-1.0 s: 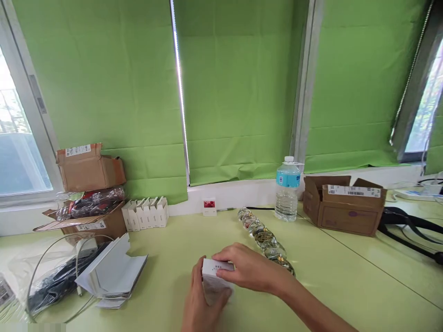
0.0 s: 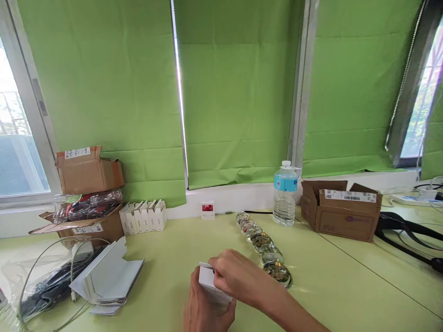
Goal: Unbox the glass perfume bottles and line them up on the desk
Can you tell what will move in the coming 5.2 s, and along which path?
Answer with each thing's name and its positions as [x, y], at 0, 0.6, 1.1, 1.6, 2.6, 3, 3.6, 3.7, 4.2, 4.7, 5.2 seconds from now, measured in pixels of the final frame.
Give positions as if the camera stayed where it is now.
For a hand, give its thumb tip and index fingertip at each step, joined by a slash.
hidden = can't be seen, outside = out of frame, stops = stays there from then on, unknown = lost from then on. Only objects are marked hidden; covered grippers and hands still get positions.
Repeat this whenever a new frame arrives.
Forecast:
white perfume box with green picture: [214, 286] [215, 283] [215, 286] [214, 284] [215, 289] [215, 287] [215, 288] [215, 289] [212, 289] [212, 284] [206, 281]
left hand: [224, 299]/[199, 268] [213, 292]/[212, 268] [214, 292]/[209, 268] [211, 292]/[206, 265] [205, 286]/[200, 285] [203, 277]/[200, 287] [205, 285]/[202, 277] [204, 283]/[201, 275] [203, 284]/[200, 268] unknown
right hand: [223, 278]/[221, 283] [217, 253]/[220, 254] [219, 261]/[220, 267] [232, 305]/[247, 318] [221, 282]/[219, 285] [225, 252]/[238, 275] [231, 288]/[227, 266] [229, 283]/[226, 266] [210, 272]/[215, 277] [214, 281]/[222, 284] [212, 279]/[212, 281]

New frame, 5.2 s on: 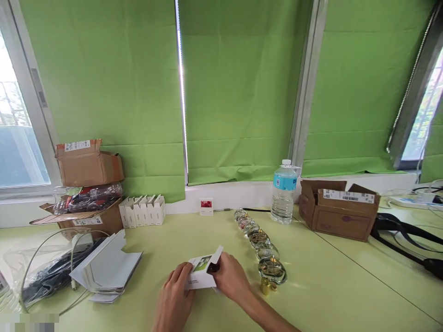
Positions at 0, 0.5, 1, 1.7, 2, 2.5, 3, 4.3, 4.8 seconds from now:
white perfume box with green picture: [202, 274] [204, 274] [204, 272] [203, 268] [199, 263] [192, 262] [181, 248] stops
clear glass perfume bottle: hidden hidden hidden hidden [208, 260] [207, 259] hidden [204, 292] [207, 288]
shiny silver-green perfume cap: hidden hidden hidden hidden [217, 253] [220, 239] hidden [208, 264] [229, 278]
left hand: [185, 289]/[194, 268] [187, 288]/[196, 267] [187, 291]/[196, 269] [186, 284]/[194, 264] [184, 282]/[191, 262] [178, 279]/[185, 261] [176, 266]/[175, 257] [200, 293]/[195, 276] [201, 295]/[203, 283]
right hand: [208, 272]/[208, 274] [209, 276]/[207, 277] [209, 273]/[205, 273] [212, 267]/[209, 269] [211, 259]/[212, 263] [217, 244]/[226, 248] unknown

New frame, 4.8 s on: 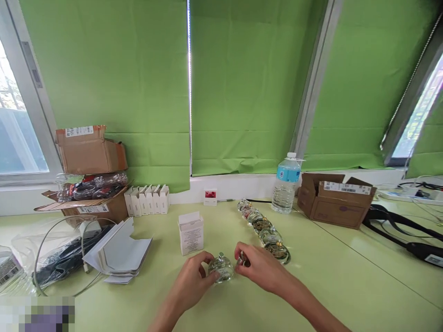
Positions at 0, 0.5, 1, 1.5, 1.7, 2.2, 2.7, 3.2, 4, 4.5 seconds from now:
shiny silver-green perfume cap: [242, 260] hidden hidden hidden hidden hidden hidden [240, 277] stops
left hand: [215, 276]/[216, 265] [220, 279]/[219, 271] [219, 279]/[219, 273] [220, 280]/[219, 276] [219, 280]/[218, 276] [220, 282]/[215, 280] [221, 281]/[216, 280] [222, 279]/[219, 274] stops
right hand: [242, 268]/[239, 263] [240, 272]/[234, 263] [223, 258]/[222, 259] [223, 258]/[222, 260] [224, 258]/[221, 260] [224, 258]/[221, 262] [227, 255]/[223, 260] [246, 263]/[249, 277] [256, 273]/[257, 284] [230, 274]/[225, 261]

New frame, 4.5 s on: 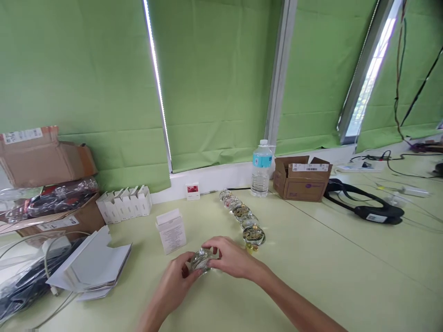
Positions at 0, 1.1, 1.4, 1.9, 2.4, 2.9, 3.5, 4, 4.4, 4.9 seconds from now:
clear glass perfume bottle: [201, 261] [209, 211] [210, 204] stops
shiny silver-green perfume cap: [220, 264] [220, 264] [220, 264] [220, 264] [216, 232] [213, 210] stops
left hand: [202, 269]/[201, 263] [192, 258]/[194, 258] stops

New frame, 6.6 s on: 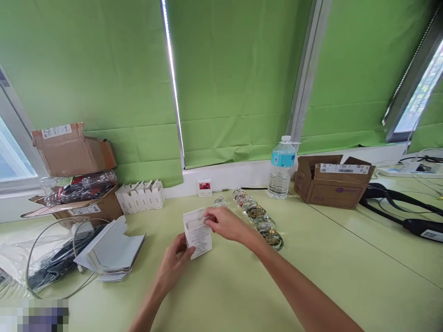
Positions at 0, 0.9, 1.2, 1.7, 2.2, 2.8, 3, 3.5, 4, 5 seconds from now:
white perfume box with green picture: [199, 236] [205, 246] stops
white cardboard box insert: [197, 220] [211, 201] [213, 216] [207, 245] [211, 234] [180, 220] [182, 221] [163, 217] [121, 237] [119, 244]
left hand: [195, 246]/[195, 235] [191, 240]/[183, 231] [188, 237]/[186, 231] [190, 240]/[182, 224] [208, 259]/[202, 237] [184, 238]/[167, 223] [187, 241]/[171, 224] [169, 241]/[151, 218] [113, 246]/[104, 229] [114, 254]/[108, 243]
right hand: [207, 221]/[206, 224] [229, 194]/[226, 196] [223, 208]/[222, 210] [219, 212]/[209, 217] [220, 201]/[216, 197] [203, 231]/[199, 223] [208, 227]/[203, 220] [203, 223]/[200, 213] [205, 224]/[199, 215] [205, 232]/[199, 228]

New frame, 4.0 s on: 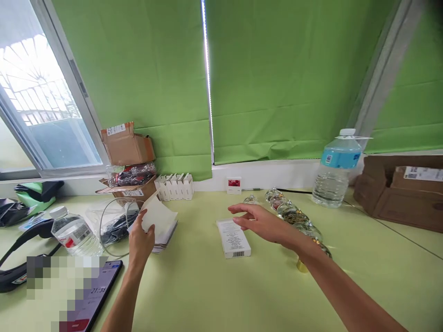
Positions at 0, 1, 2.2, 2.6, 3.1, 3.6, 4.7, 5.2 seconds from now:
white perfume box with green picture: [234, 239] [234, 239] [209, 232] [209, 225] [194, 201] [189, 186] stops
white cardboard box insert: [159, 219] [158, 224] [160, 228] stops
white perfume box with red picture: [234, 185] [234, 185] [234, 185] [234, 185] [234, 185] [234, 185] [232, 187] [222, 202]
left hand: [154, 225]/[148, 209] [155, 231]/[151, 221] [210, 240]/[212, 237] [210, 240]/[210, 230] [202, 236]/[199, 228] [198, 238]/[201, 229] [204, 243]/[206, 237] [205, 245]/[207, 236]
right hand: [236, 219]/[229, 210] [236, 227]/[229, 222] [219, 246]/[219, 226] [213, 239]/[213, 236] [201, 209]/[204, 209] [196, 198]/[199, 195] [229, 189]/[230, 181] [223, 207]/[224, 202]

